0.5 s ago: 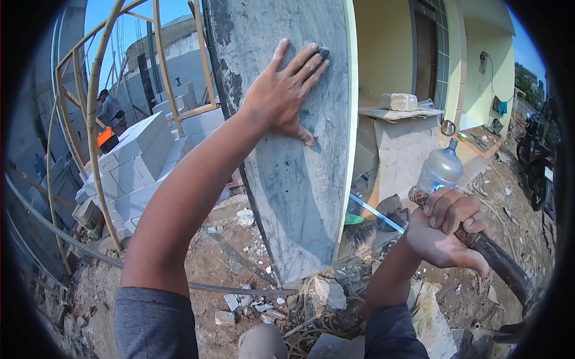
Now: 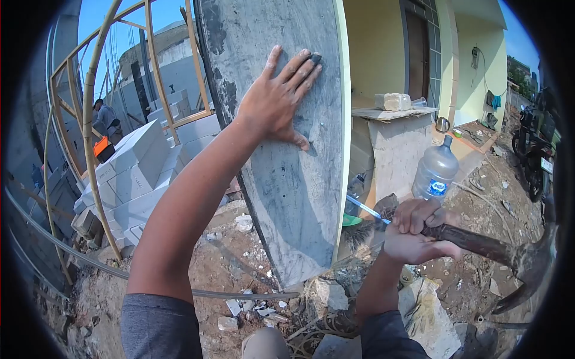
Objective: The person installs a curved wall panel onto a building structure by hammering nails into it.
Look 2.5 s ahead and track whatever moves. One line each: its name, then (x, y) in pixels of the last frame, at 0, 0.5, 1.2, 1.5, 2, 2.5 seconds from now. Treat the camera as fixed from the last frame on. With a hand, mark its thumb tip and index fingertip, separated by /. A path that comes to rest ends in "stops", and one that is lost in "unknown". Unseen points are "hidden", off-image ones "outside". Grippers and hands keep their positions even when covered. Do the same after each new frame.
claw hammer with dark wooden handle: (490, 249) (444, 222) (440, 270) (443, 207) (409, 205) (385, 210)
right hand: (438, 242)/(410, 212) (394, 235)/(376, 216) (369, 210)/(361, 200) (406, 226)/(386, 211) (380, 228)/(361, 219) (373, 229)/(357, 237)

